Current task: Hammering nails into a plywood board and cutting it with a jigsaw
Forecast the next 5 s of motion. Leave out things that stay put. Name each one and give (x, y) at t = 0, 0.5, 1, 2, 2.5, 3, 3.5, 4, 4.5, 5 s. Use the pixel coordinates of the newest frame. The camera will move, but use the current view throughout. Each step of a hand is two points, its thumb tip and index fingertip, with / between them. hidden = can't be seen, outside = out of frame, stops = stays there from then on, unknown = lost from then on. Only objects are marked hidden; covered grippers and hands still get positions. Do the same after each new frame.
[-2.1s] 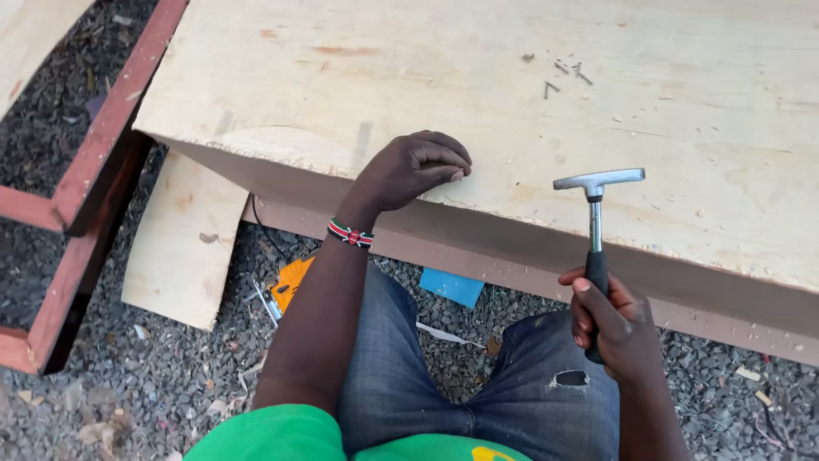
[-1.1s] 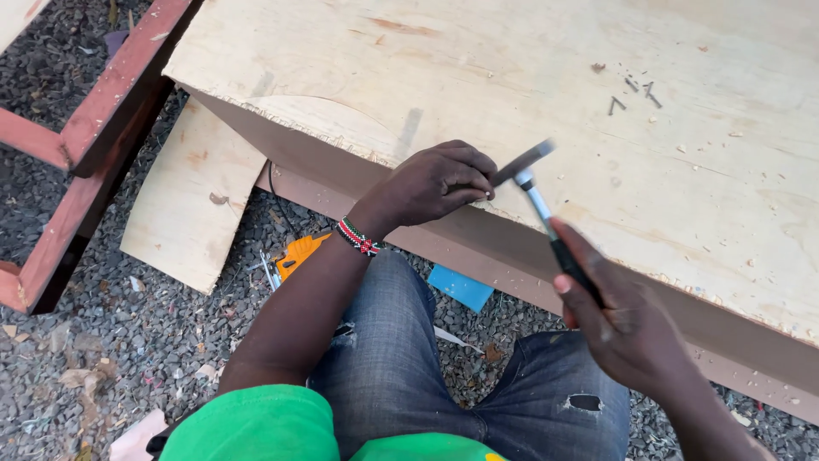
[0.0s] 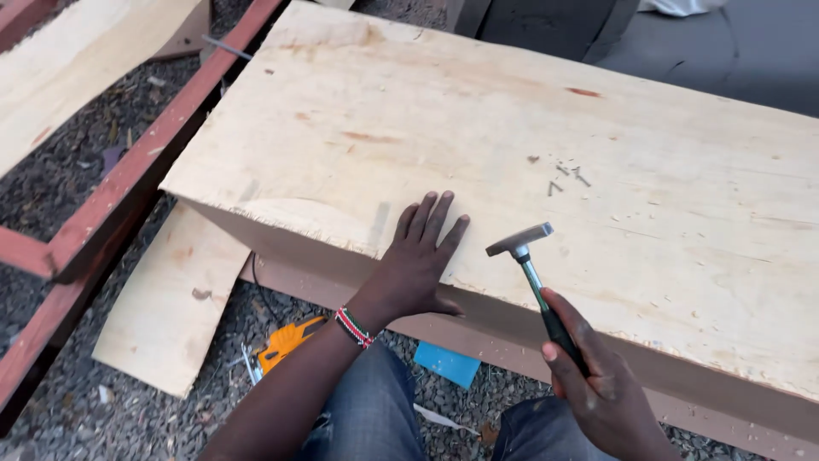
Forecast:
steel hammer with black grip: (536, 288) (558, 301) (544, 244) (530, 286) (673, 322) (505, 310) (548, 254) (642, 209) (652, 213) (654, 215)
left hand: (461, 317)/(469, 217) (444, 300)/(462, 217) (446, 296)/(459, 216) (453, 295)/(452, 215) (450, 298)/(454, 215) (452, 296)/(457, 216) (455, 295)/(455, 214) (472, 265)/(452, 212) (554, 187)/(551, 189) (551, 182)/(555, 182)
right hand: (549, 350)/(546, 289) (568, 359)/(569, 302) (558, 297)/(551, 244) (565, 349)/(550, 291) (599, 363)/(619, 333) (567, 354)/(554, 317) (564, 310)/(564, 256) (603, 240)/(614, 230) (612, 242)/(619, 232) (616, 244)/(623, 234)

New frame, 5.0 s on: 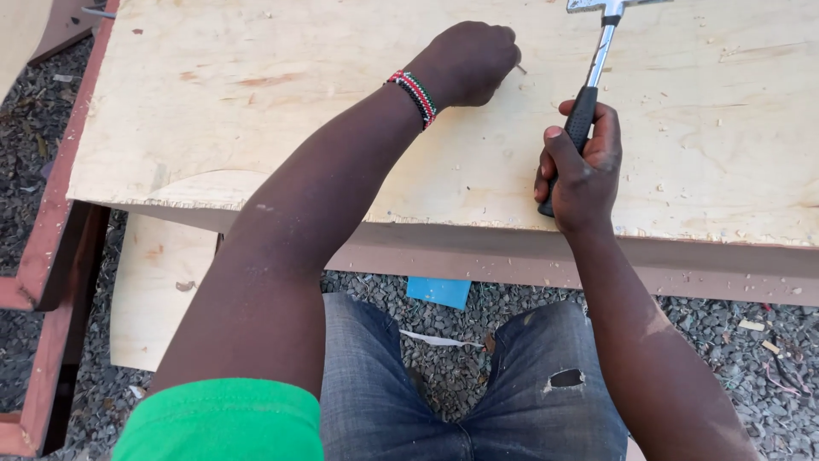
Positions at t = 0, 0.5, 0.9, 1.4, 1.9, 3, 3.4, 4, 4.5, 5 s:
steel hammer with black grip: (592, 82) (585, 83) (563, 87) (393, 179) (339, 197) (346, 185) (335, 205) (362, 139) (395, 146) (339, 200)
small steel nail: hidden hidden (260, 149) (285, 201) (290, 197) (298, 203) (298, 203) (298, 203) (298, 203) hidden
left hand: (491, 72)/(496, 70) (406, 31)/(394, 40) (262, 147)/(264, 142) (291, 198)/(293, 194) (290, 198)/(294, 196) (320, 234)/(298, 157) (329, 229)/(302, 136) stops
right hand: (554, 130)/(563, 115) (547, 132)/(562, 118) (534, 138)/(547, 117) (419, 236)/(403, 177) (376, 244)/(347, 189) (376, 241)/(350, 176) (372, 251)/(341, 198) (388, 213)/(373, 140) (372, 230)/(381, 169) (384, 234)/(347, 185)

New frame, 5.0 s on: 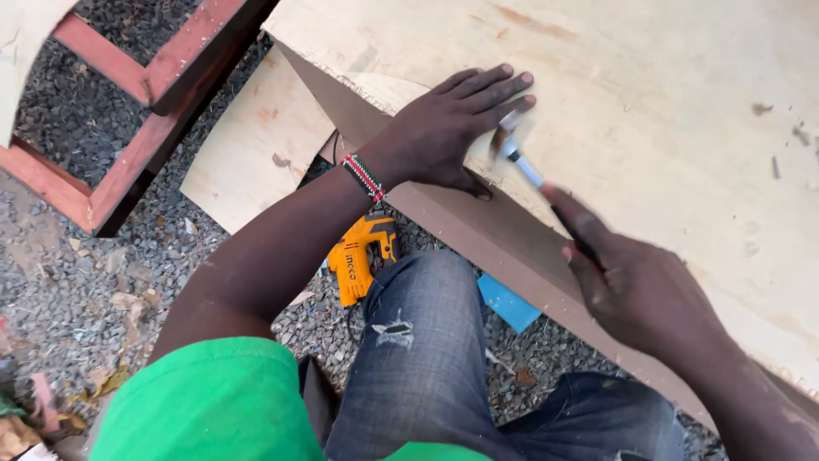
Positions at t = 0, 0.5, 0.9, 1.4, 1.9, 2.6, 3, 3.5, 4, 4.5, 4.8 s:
steel hammer with black grip: (540, 187) outside outside outside outside outside outside outside outside outside outside
small steel nail: (776, 166) (776, 166) (776, 166) (792, 227) (810, 294) (781, 343) (777, 347) hidden hidden hidden hidden
left hand: (487, 200)/(533, 94) (478, 205)/(539, 86) (706, 150)/(748, 130) (780, 155)/(775, 151) (796, 291)/(806, 293) (772, 344)/(764, 341) (771, 346)/(760, 340) (724, 366)/(811, 298) (713, 348)/(813, 281) (800, 265)/outside (818, 146)/(809, 140)
right hand: (571, 250)/(557, 176) outside outside outside outside outside outside outside outside outside outside

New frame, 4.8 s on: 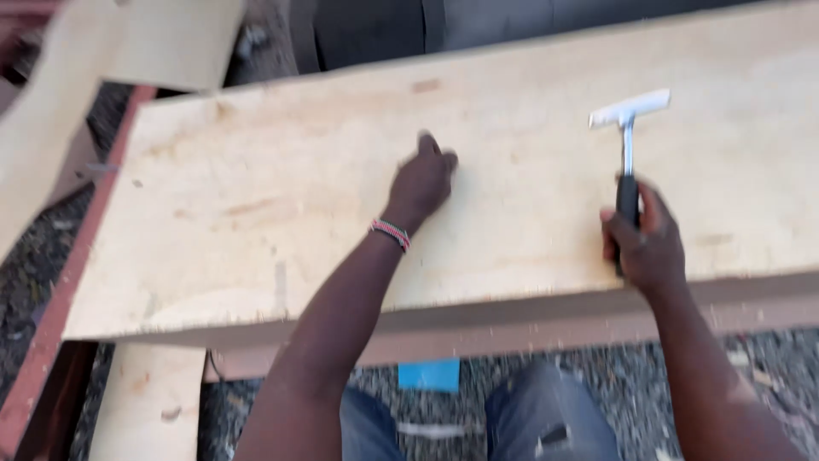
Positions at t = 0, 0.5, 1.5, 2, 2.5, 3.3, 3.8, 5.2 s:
steel hammer with black grip: (627, 173) (636, 171) (642, 400) (585, 418) outside outside (690, 409) (598, 310)
small steel nail: hidden hidden (488, 236) (476, 229) (480, 257) (476, 277) (580, 261) (515, 286)
left hand: (452, 162)/(449, 160) (463, 170)/(458, 169) (487, 235)/(494, 231) (482, 231)/(483, 230) (489, 259)/(487, 255) (481, 278)/(484, 272) (582, 263)/(581, 262) (514, 287)/(514, 288)
right hand: (609, 211)/(617, 179) (607, 212)/(618, 184) (620, 427)/(624, 414) (577, 447)/(576, 448) outside outside (670, 444)/(678, 424) (613, 379)/(603, 307)

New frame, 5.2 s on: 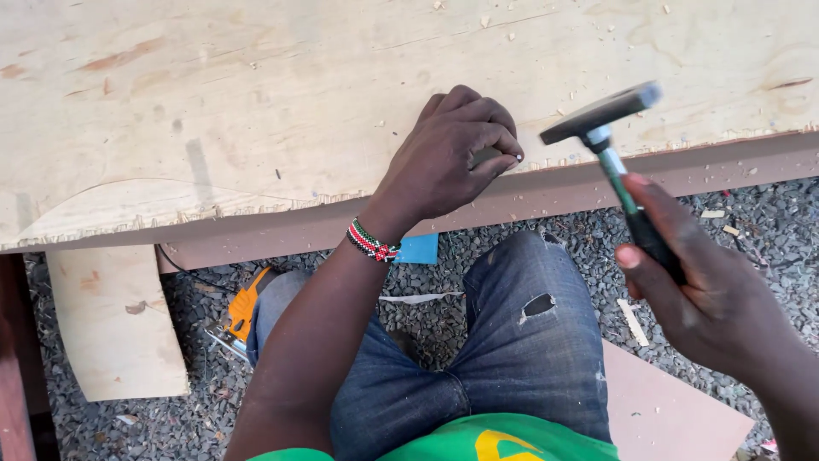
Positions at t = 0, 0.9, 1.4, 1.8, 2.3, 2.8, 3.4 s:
steel hammer with black grip: (622, 186) (592, 187) (735, 313) (669, 251) (604, 189) outside outside
left hand: (516, 160)/(516, 161) (472, 155)/(519, 125) (471, 154)/(517, 124) (474, 152)/(522, 120) (472, 148)/(517, 113) outside outside
right hand: (626, 267)/(628, 182) (624, 263)/(618, 177) (707, 291)/(720, 269) (674, 252)/(678, 293) (611, 252)/(618, 167) (489, 41)/(503, 31) (491, 39)/(506, 29)

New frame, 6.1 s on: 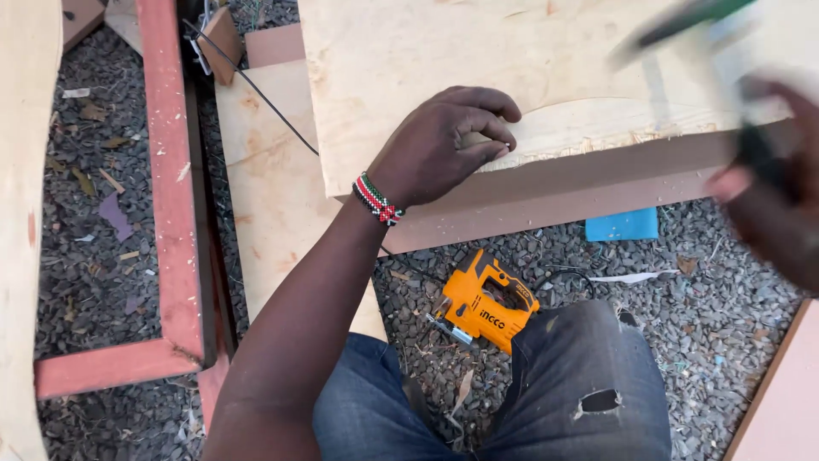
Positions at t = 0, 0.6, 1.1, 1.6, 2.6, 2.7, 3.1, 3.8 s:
steel hammer with black grip: (745, 109) (620, 156) (587, 177) (639, 169) (705, 116) (602, 168) (634, 159) (593, 166)
left hand: (507, 146)/(512, 149) (510, 148)/(513, 153) (511, 152)/(511, 156) (500, 180)/(486, 68) stops
right hand: (718, 177)/(742, 90) (647, 235)/(628, 154) (634, 245)/(609, 165) (663, 244)/(656, 162) (730, 218)/(707, 223) (654, 242)/(630, 164) (684, 232)/(666, 193) (627, 239)/(609, 161)

